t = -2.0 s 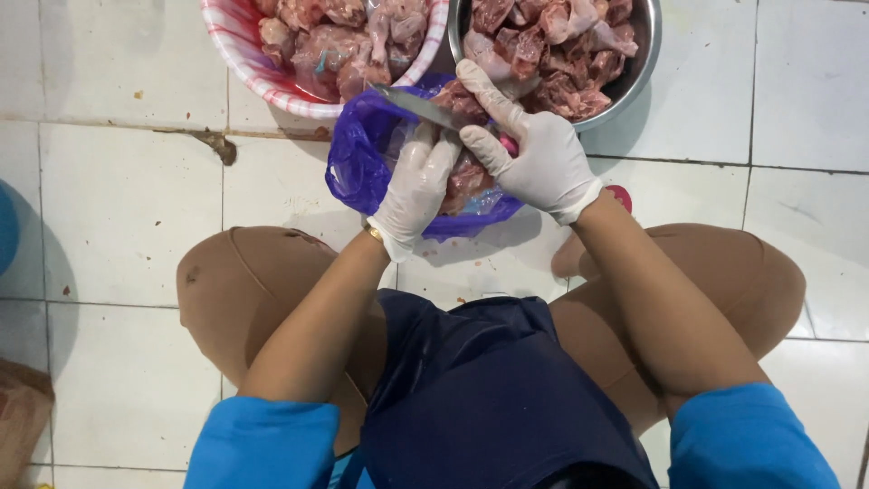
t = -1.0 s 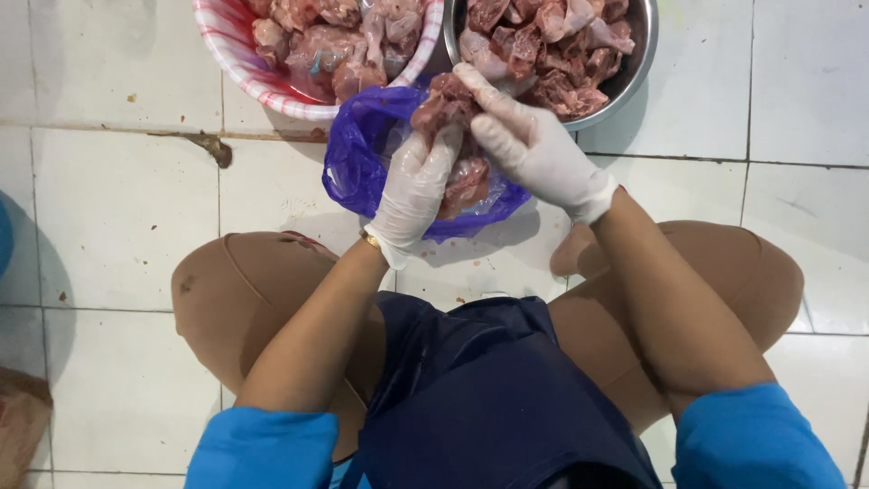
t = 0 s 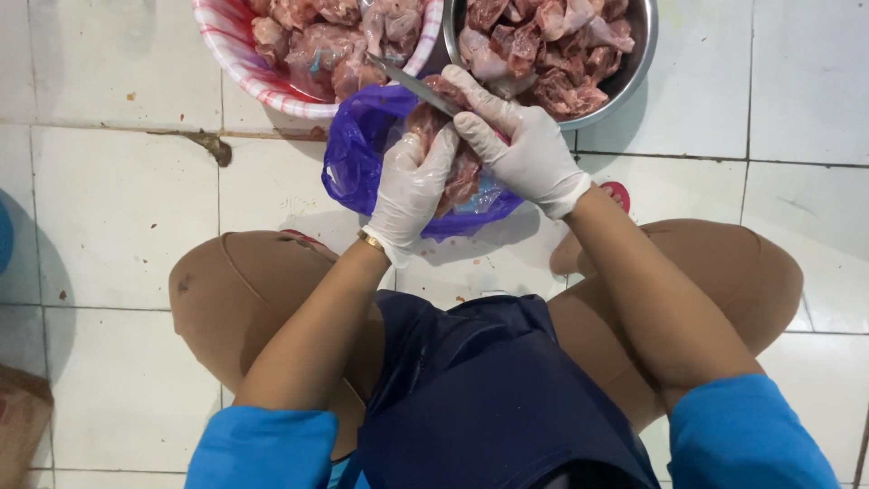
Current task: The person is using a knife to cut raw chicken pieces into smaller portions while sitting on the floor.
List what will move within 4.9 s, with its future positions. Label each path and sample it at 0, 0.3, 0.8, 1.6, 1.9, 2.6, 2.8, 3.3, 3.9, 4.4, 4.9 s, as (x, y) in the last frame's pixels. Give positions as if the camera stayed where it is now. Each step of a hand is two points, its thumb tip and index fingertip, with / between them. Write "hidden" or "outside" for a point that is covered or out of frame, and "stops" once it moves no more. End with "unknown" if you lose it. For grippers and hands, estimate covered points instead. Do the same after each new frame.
knife with pink handle: (449, 109) (444, 112) (446, 113) (439, 108) (444, 107) (430, 137) (434, 124) (455, 100) (443, 120) (469, 90) (440, 136)
raw chicken piece, dark pink: (443, 139) (440, 144) (425, 161) (426, 158) (419, 165) (425, 158) (432, 166) (424, 164) (426, 155) stops
left hand: (454, 131)/(452, 134) (445, 136)/(428, 167) (435, 144)/(416, 169) (437, 168)/(425, 173) (421, 158)/(412, 181) (432, 168)/(418, 181) (438, 165)/(424, 173) (411, 140)/(426, 145) (410, 136)/(425, 135) (416, 142)/(429, 145) (432, 131)/(435, 132)
right hand: (459, 124)/(451, 76) (452, 127)/(450, 78) (450, 127)/(451, 88) (440, 128)/(448, 97) (463, 111)/(445, 116) (435, 149)/(436, 112) (441, 141)/(445, 105) (478, 121)/(457, 101) (458, 139)/(449, 99) (477, 105)/(464, 77) (443, 146)/(445, 106)

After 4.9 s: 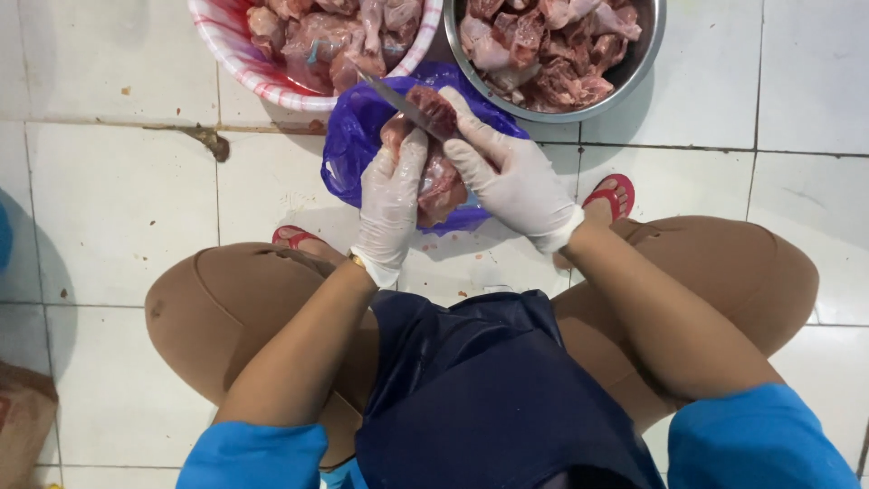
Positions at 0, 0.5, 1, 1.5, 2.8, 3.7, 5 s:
knife with pink handle: (439, 132) (460, 88) (472, 128) (495, 102) (602, 60) (542, 78) (547, 70)
raw chicken piece, dark pink: (430, 152) (432, 157) (455, 166) (441, 138) hidden hidden hidden
left hand: (430, 127)/(434, 127) (437, 142)/(437, 142) (483, 173)/(451, 130) (473, 172)/(463, 139) (409, 122)/(437, 138) (371, 50)/(350, 47) outside
right hand: (441, 142)/(443, 101) (465, 106)/(468, 66) (453, 132)/(435, 150) (457, 139)/(458, 109) (577, 28)/(564, 48) (512, 78)/(516, 66) (509, 67)/(510, 45)

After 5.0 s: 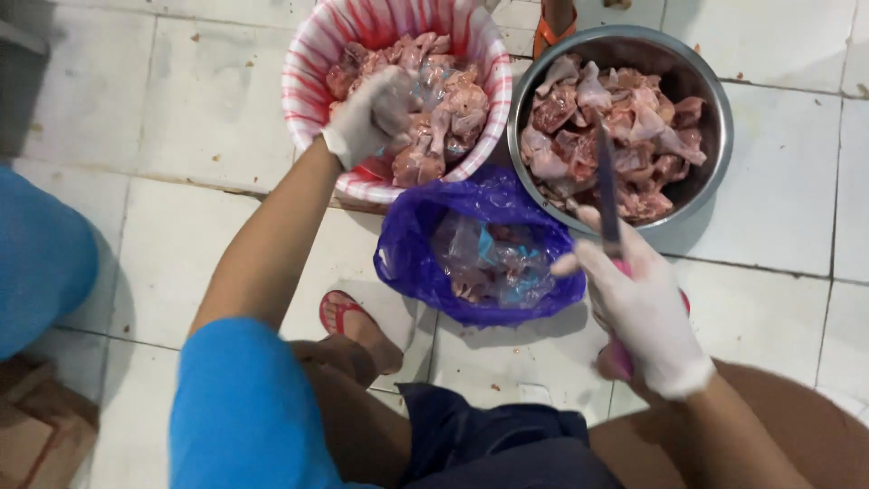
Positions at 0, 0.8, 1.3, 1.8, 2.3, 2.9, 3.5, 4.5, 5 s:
knife with pink handle: (612, 244) (549, 285) (521, 271) (507, 289) (477, 289) (467, 277) (544, 252) (515, 297) (503, 327)
raw chicken piece with pale skin: (399, 109) (502, 290) (485, 286) (471, 288) (435, 300) (433, 296) (500, 319) (482, 306) (431, 263)
left hand: (402, 72)/(422, 81) (483, 281)/(472, 249) (465, 281)/(465, 250) (492, 288)/(497, 264) (448, 282)/(455, 271) (445, 277)/(452, 261) (506, 330)/(502, 287) (485, 310)/(479, 278) (448, 274)/(430, 235)
right hand: (575, 241)/(575, 208) (509, 313)/(515, 278) (479, 309)/(488, 263) (497, 323)/(515, 242) (491, 309)/(485, 264) (483, 269)/(487, 245) (518, 286)/(525, 303) (539, 317)/(533, 249) (506, 348)/(494, 291)

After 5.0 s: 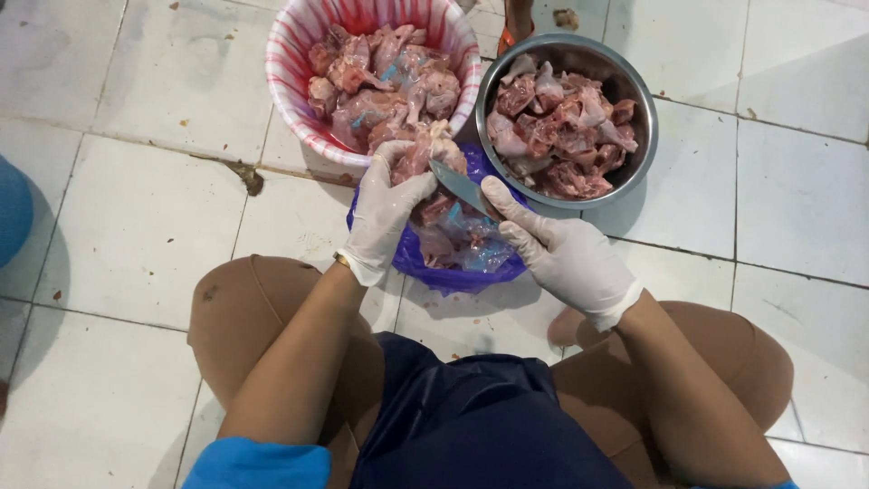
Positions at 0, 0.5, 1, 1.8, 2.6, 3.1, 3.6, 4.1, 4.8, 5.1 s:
knife with pink handle: (489, 208) (474, 206) (469, 197) (465, 196) (478, 227) (474, 249) (507, 184) (509, 180) (466, 193) (493, 169)
raw chicken piece with pale skin: (424, 170) (425, 165) (437, 178) (437, 198) (461, 236) (456, 259) (466, 250) (461, 221) (463, 228) (476, 238)
left hand: (439, 178)/(424, 146) (440, 173)/(422, 143) (446, 191)/(435, 172) (437, 193)/(431, 197) (465, 235)/(476, 210) (478, 267)/(485, 241) (482, 257)/(471, 254) (461, 210)/(466, 199) (465, 210)/(454, 217) (478, 230)/(472, 217)
right hand: (491, 223)/(482, 180) (484, 231)/(479, 186) (479, 219)/(477, 180) (466, 206)/(468, 184) (490, 231)/(492, 170) (475, 258)/(467, 205) (488, 190)/(491, 184) (515, 183)/(498, 173) (469, 208)/(482, 183) (480, 179)/(484, 184)

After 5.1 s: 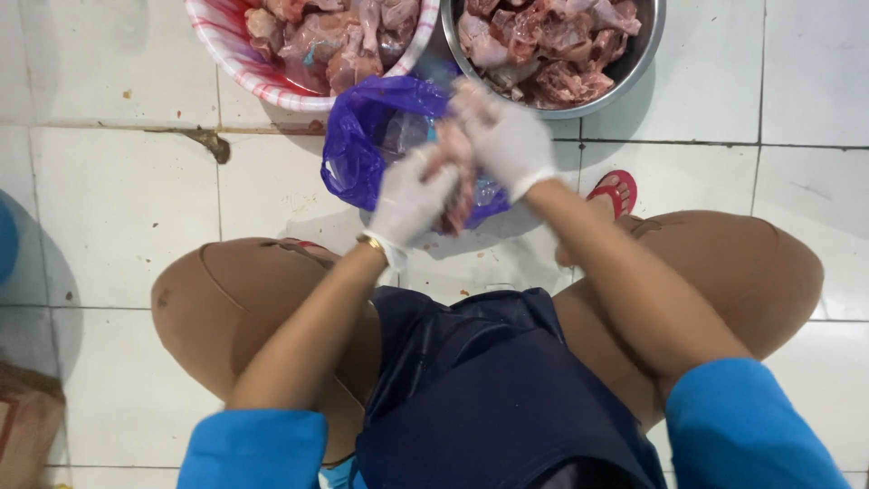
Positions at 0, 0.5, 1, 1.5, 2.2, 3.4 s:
knife with pink handle: (459, 92) (462, 113) (456, 135) (503, 96) (480, 107) (495, 107)
raw chicken piece with pale skin: (455, 177) (426, 157) (419, 159) (457, 140) (447, 136) (464, 150)
left hand: (455, 168)/(448, 153) (422, 153)/(413, 130) (429, 115)/(404, 110) (435, 133)/(423, 128) (424, 140)/(434, 125) (435, 146)/(440, 102)
right hand: (445, 108)/(453, 113) (471, 114)/(458, 128) (434, 158)/(432, 138) (468, 115)/(465, 107) (448, 129)/(459, 107) (467, 118)/(452, 119)

